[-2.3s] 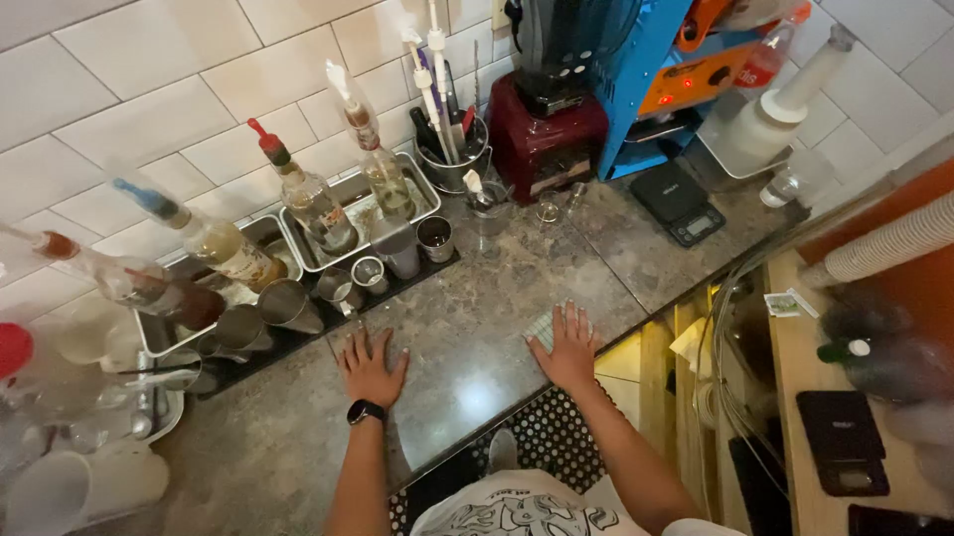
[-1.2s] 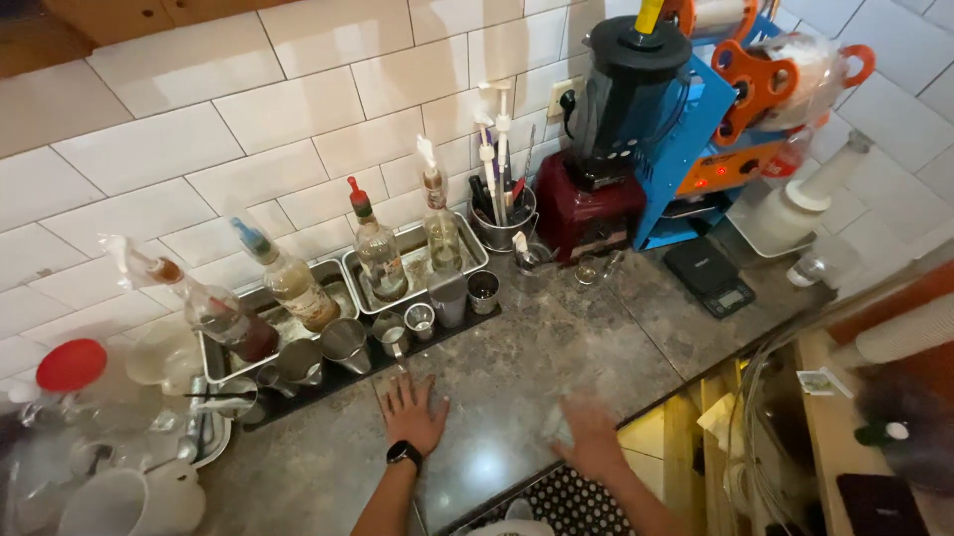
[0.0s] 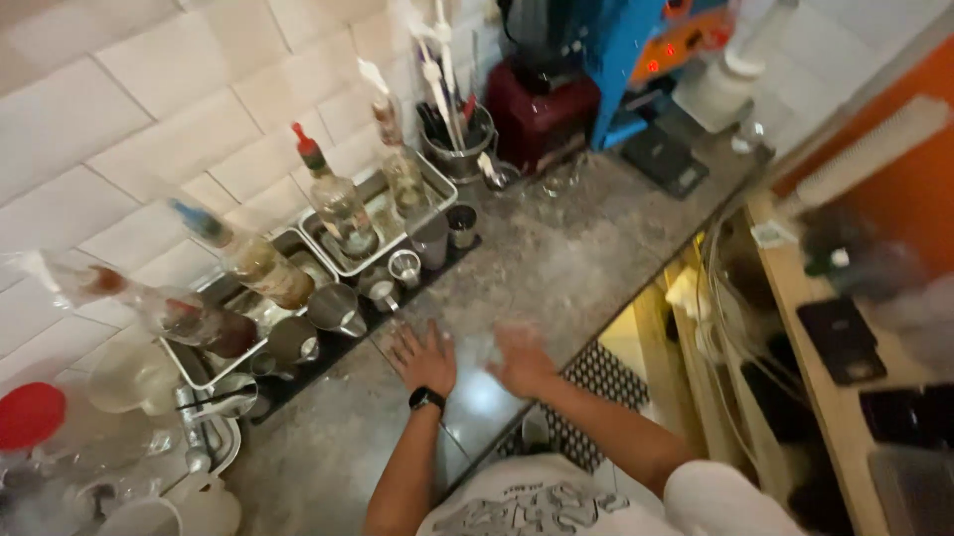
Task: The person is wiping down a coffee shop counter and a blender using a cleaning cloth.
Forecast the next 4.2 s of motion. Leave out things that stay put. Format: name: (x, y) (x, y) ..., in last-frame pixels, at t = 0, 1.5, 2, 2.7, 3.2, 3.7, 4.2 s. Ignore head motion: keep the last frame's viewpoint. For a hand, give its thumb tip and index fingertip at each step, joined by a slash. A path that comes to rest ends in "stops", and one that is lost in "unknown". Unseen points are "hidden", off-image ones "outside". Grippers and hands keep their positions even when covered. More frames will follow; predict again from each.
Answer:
pale green checked cleaning cloth: hidden (562, 286) (631, 216) (624, 232) (557, 307) (582, 264) (566, 268)
left hand: (448, 335)/(430, 321) (463, 333)/(441, 314) (468, 328)/(445, 310) (463, 329)/(442, 312) (461, 335)/(440, 318) (455, 331)/(433, 313) (452, 329)/(430, 310)
right hand: (488, 366)/(498, 327) (555, 296)/(559, 273) (622, 220)/(634, 198) (612, 236)/(620, 209) (558, 325)/(543, 287) (573, 271)/(585, 239) (563, 273)/(557, 242)

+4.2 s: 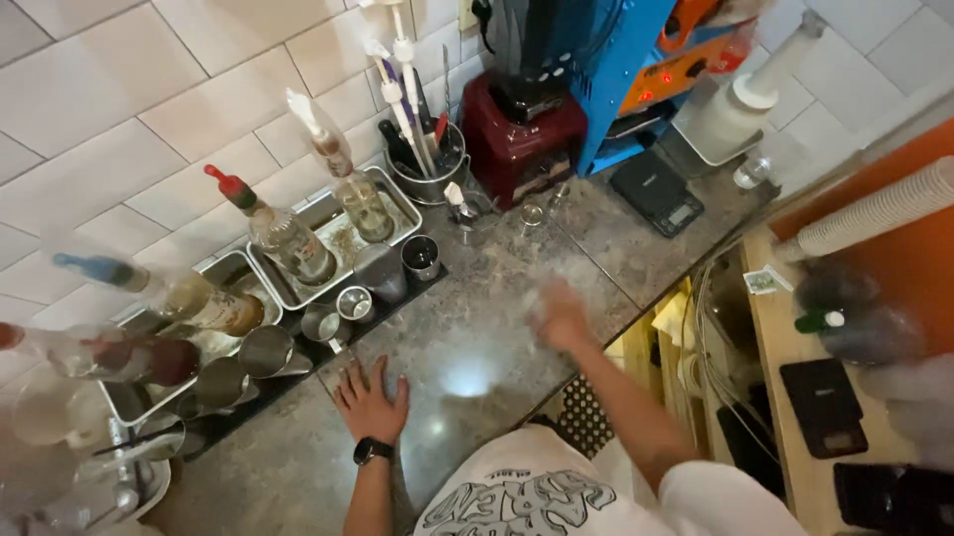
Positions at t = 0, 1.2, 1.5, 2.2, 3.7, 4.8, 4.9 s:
pale green checked cleaning cloth: (537, 307) (553, 106) (550, 108) (551, 112) (490, 116) (493, 121) (498, 124)
left hand: (404, 379)/(380, 356) (519, 282)/(508, 262) stops
right hand: (533, 312)/(529, 277) (545, 124)/(559, 90) (536, 132)/(543, 111) (539, 120)/(546, 109) (473, 147)/(470, 123) (484, 151)/(478, 120) (488, 153)/(479, 123)

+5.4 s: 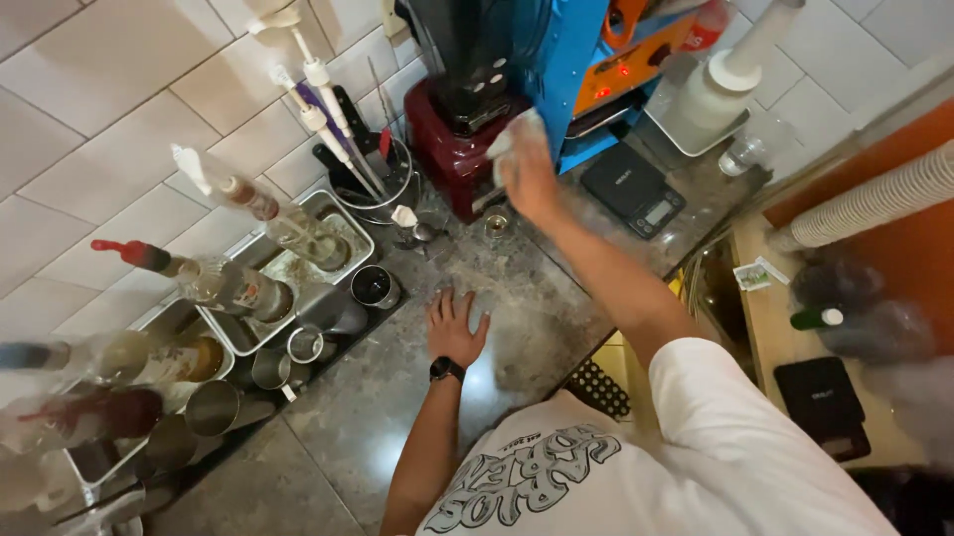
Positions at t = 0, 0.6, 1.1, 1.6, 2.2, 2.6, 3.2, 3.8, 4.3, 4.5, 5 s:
pale green checked cleaning cloth: (513, 138) (524, 164) (525, 158) (486, 186) (489, 199) (493, 191) (538, 307) (555, 302) stops
small clear shot glass: (496, 226) (496, 226) (496, 226) (496, 226) (496, 226) (496, 226) (496, 226) (496, 226) (520, 219) (517, 218) (577, 197)
small metal jigger: hidden hidden hidden hidden hidden hidden (530, 204) (540, 194) (584, 196) (617, 204) (627, 216)
left hand: (489, 315)/(473, 291) (488, 313)/(472, 292) (487, 313)/(473, 291) (486, 312)/(471, 290) (487, 313)/(471, 291) (486, 313)/(471, 291) (489, 316)/(474, 293) (503, 289)/(477, 274) (521, 241)/(488, 225) (520, 239)/(489, 225) (580, 224)/(561, 195)
right hand: (504, 159)/(514, 123) (538, 152)/(551, 157) (554, 142)/(543, 144) (457, 162)/(494, 173) (468, 188)/(499, 186) (477, 176)/(502, 179) (538, 328)/(529, 289) (527, 220)/(539, 187) (567, 216)/(575, 199) (602, 222)/(611, 208) (613, 232)/(622, 216)

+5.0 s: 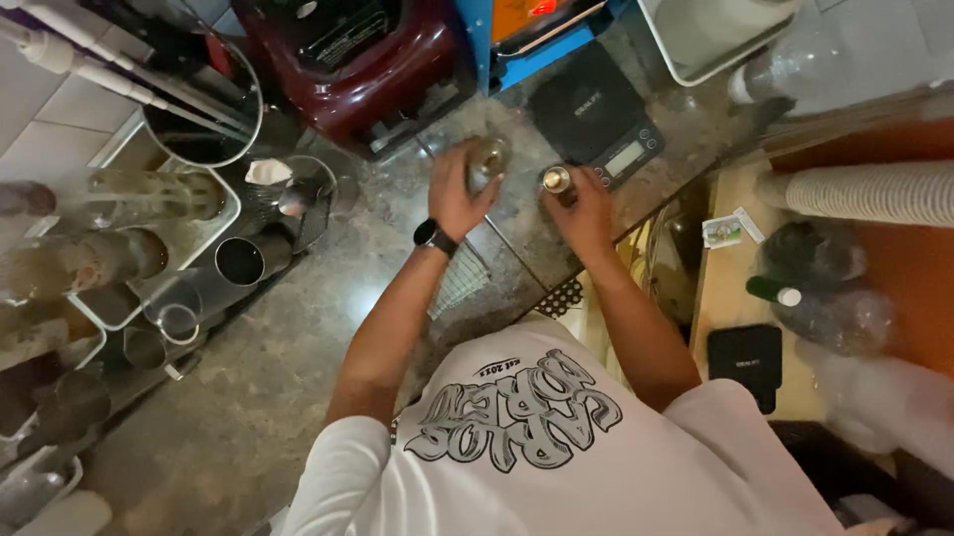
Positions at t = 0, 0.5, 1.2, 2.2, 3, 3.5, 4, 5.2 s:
pale green checked cleaning cloth: (461, 277) (461, 277) (441, 277) (557, 253) (494, 159) (431, 64) (375, 84) (436, 99)
small clear shot glass: (487, 158) (524, 144) (531, 139) stops
left hand: (501, 182)/(477, 143) (536, 165)/(518, 126) (403, 253)/(387, 242) (401, 268)/(380, 242) (395, 266)/(374, 239) (383, 264)/(366, 238) stops
right hand: (542, 195)/(557, 176) (547, 185)/(564, 167) (449, 298)/(436, 275) (547, 236)/(574, 197) (447, 305)/(441, 276) (412, 72)/(432, 41) (357, 111)/(361, 78) (441, 40)/(451, 45)

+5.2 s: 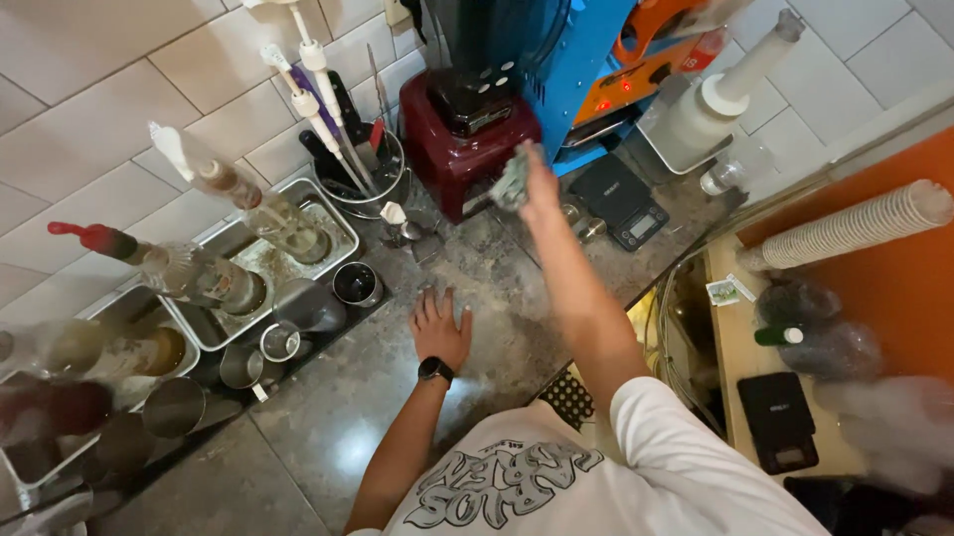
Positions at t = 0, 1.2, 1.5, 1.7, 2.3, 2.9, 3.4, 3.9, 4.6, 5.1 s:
pale green checked cleaning cloth: (511, 182) (468, 223) (467, 217) (491, 216) (528, 171) (529, 166) (509, 183) (477, 207) (511, 145) (462, 169)
right hand: (527, 138)/(524, 146) (460, 235)/(472, 207) (463, 230)/(472, 202) (481, 230)/(492, 216) (519, 174)/(529, 166) (516, 163)/(530, 161) (516, 148)/(519, 157) (461, 190)/(477, 188) (504, 174)/(518, 128) (464, 194)/(455, 154)

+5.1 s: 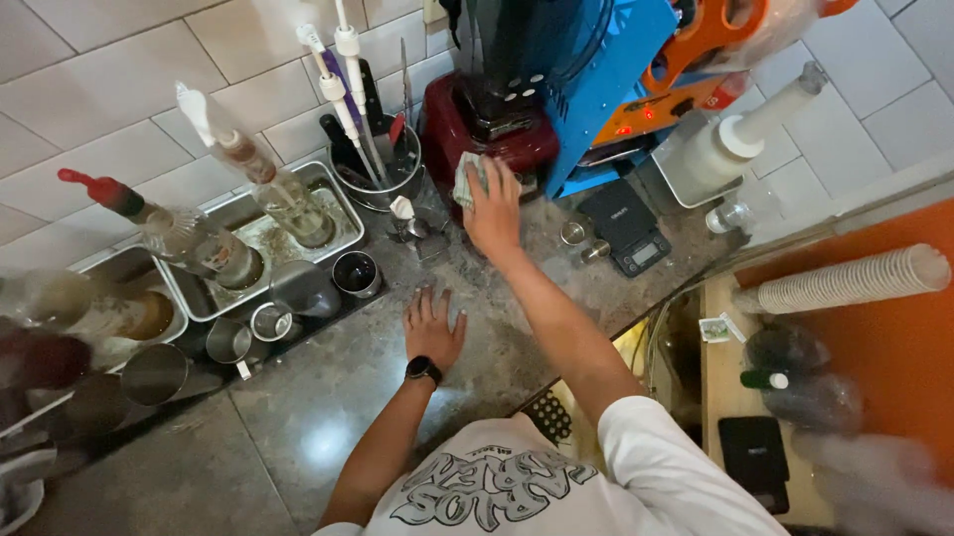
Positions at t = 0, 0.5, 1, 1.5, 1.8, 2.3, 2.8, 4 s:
pale green checked cleaning cloth: (470, 177) (470, 172) (544, 116) (547, 64) (543, 73) (534, 86) (518, 149) (489, 159)
right hand: (469, 201)/(465, 161) (470, 199)/(465, 153) (540, 138)/(568, 102) (536, 65)/(560, 33) (533, 86)/(556, 44) (534, 103)/(542, 53) (502, 171)/(521, 137) (474, 180)/(473, 134)

